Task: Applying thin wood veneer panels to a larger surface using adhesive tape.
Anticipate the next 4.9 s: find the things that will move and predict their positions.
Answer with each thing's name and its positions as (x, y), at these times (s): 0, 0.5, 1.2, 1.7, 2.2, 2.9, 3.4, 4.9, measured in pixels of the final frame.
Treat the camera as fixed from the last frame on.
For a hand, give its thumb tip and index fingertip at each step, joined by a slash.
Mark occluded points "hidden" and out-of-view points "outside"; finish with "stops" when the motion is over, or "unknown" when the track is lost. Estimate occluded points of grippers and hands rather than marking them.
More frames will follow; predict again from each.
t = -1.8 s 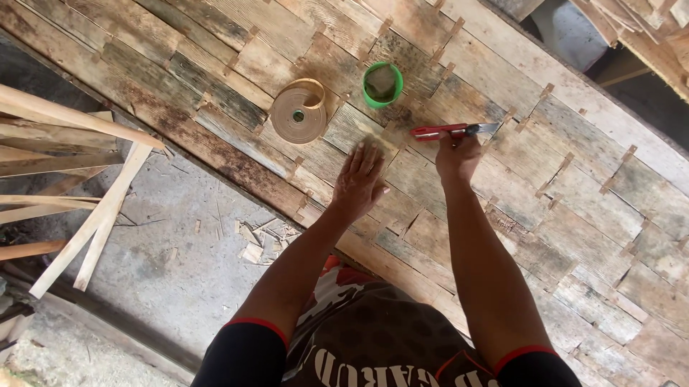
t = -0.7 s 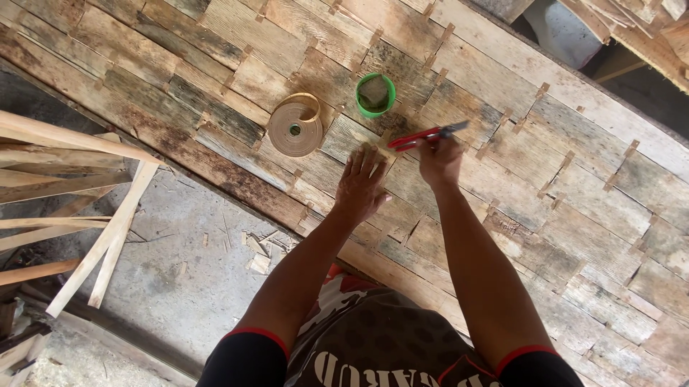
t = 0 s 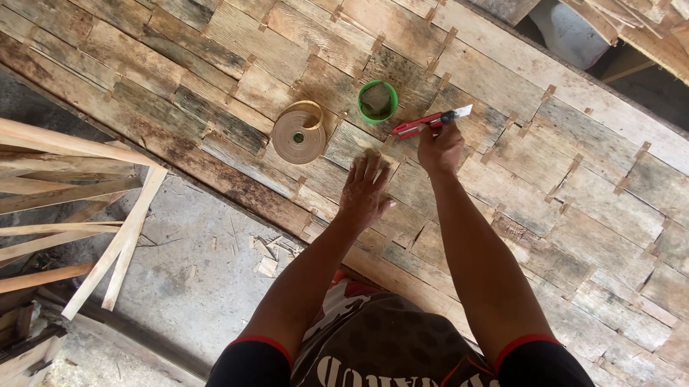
red utility knife: (431, 121) (422, 134) (451, 112) (444, 101) (483, 116) (514, 150) (504, 156) (479, 184)
left hand: (395, 205)/(389, 164) (395, 205)/(387, 164) (390, 211)/(405, 151) (391, 209)/(407, 151) (387, 208)/(405, 152) (381, 191)/(402, 155) (385, 212)/(368, 185) (398, 197)/(347, 187)
right hand: (422, 125)/(428, 124) (417, 138)/(421, 137) (444, 117)/(450, 116) (435, 104)/(442, 103) (474, 116)/(482, 118) (505, 149)/(513, 152) (496, 158)/(504, 158) (472, 190)/(476, 188)

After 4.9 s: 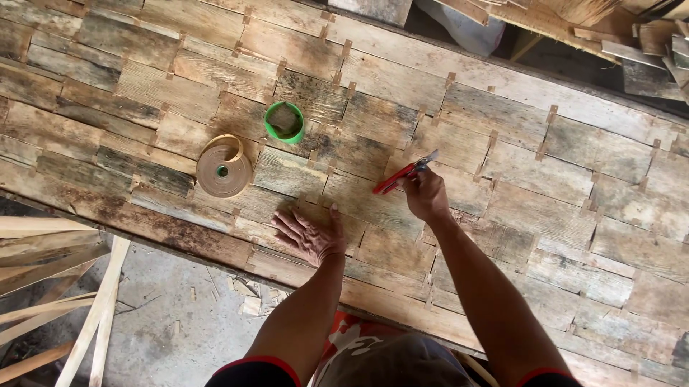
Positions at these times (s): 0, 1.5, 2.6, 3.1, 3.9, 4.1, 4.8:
red utility knife: (406, 172) (451, 86) (460, 93) (478, 94) (474, 95) (479, 92) (491, 58)
right hand: (401, 179)/(406, 176) (444, 92)/(451, 93) (451, 99)/(459, 101) (468, 98)/(477, 99) (470, 100)/(476, 100) (469, 96)/(473, 97) (481, 58)/(488, 61)

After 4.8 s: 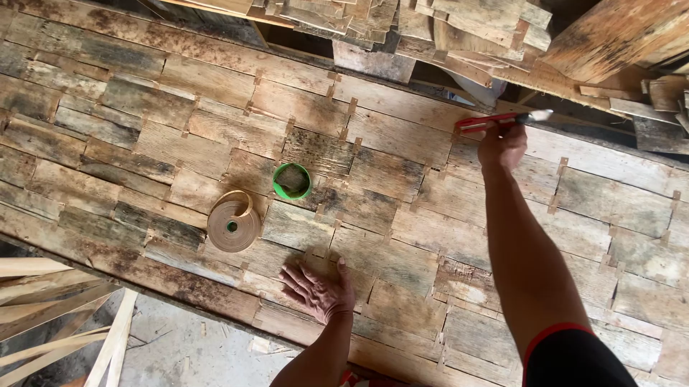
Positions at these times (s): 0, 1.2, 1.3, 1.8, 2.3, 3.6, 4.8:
red utility knife: (501, 120) (535, 158) (555, 177) (550, 191) (532, 191) (514, 215) (537, 221)
left hand: (342, 258)/(292, 261) (340, 260)/(291, 261) (341, 261)/(290, 261) (339, 262)/(288, 263) (339, 261)/(288, 263) (338, 259)/(287, 261) (335, 282)/(306, 259)
right hand: (490, 120)/(498, 123) (523, 157)/(532, 156) (542, 174)/(549, 174) (540, 189)/(549, 187) (524, 194)/(530, 193) (512, 217)/(519, 214) (528, 224)/(537, 222)

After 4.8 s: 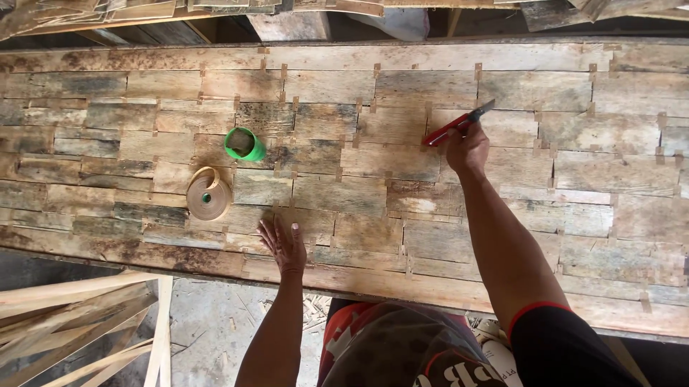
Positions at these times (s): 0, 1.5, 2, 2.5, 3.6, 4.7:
red utility knife: (459, 124) (416, 154) (417, 160) (417, 172) (408, 187) (415, 225)
left hand: (295, 223)/(272, 214) (371, 267)/(328, 229) (367, 270)/(329, 227) (368, 271)/(328, 229) (358, 266)/(341, 240) (363, 281)/(350, 250)
right hand: (452, 128)/(460, 125) (414, 162)/(415, 158) (413, 166)/(419, 164) (411, 179)/(416, 177) (404, 193)/(409, 192) (414, 230)/(417, 227)

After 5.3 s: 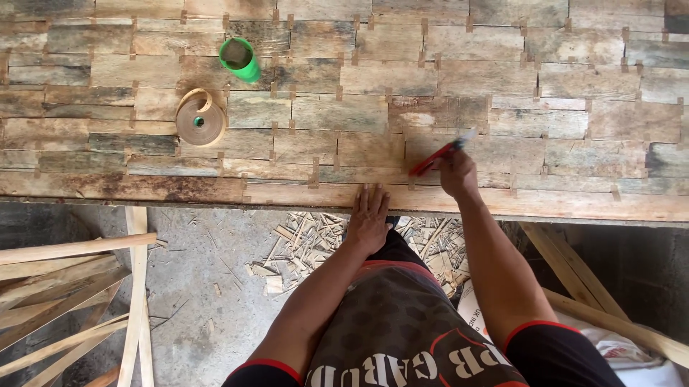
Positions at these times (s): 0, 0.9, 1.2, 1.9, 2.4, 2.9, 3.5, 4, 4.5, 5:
red utility knife: (441, 154) (432, 162) (435, 151) (425, 149) (443, 159) (497, 138) (491, 140) (479, 152) (486, 134) (482, 145)
left hand: (391, 224)/(387, 191) (396, 239)/(385, 194) (414, 232)/(389, 190) (417, 224)/(393, 183) (421, 224)/(390, 181) (435, 232)/(413, 186) (437, 237)/(416, 187) (436, 241)/(436, 191) (437, 245)/(442, 195) (433, 236)/(440, 196)
right hand: (440, 159)/(442, 157) (428, 170)/(433, 164) (428, 155)/(434, 151) (422, 154)/(427, 153) (440, 165)/(444, 163) (485, 146)/(488, 146) (480, 146)/(482, 145) (481, 152)/(485, 152) (478, 140)/(481, 137) (481, 152)/(482, 150)

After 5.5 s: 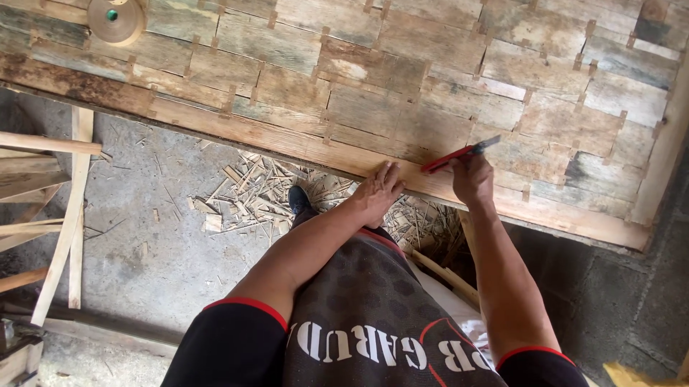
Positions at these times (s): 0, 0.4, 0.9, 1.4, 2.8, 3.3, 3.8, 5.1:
red utility knife: (460, 155) (459, 162) (471, 142) (471, 148) (454, 160) (509, 184) (489, 181) (496, 168)
left hand: (377, 223)/(402, 181) (382, 224)/(402, 181) (388, 221)/(400, 180) (393, 208)/(413, 176) (401, 210)/(411, 175) (400, 226)/(428, 175) (405, 217)/(427, 174) (392, 217)/(423, 179)
right hand: (458, 159)/(459, 157) (455, 165)/(459, 166) (465, 144)/(469, 146) (459, 150)/(463, 151) (444, 166)/(447, 168) (496, 182)/(498, 183) (483, 181)/(485, 184) (489, 169)/(490, 171)

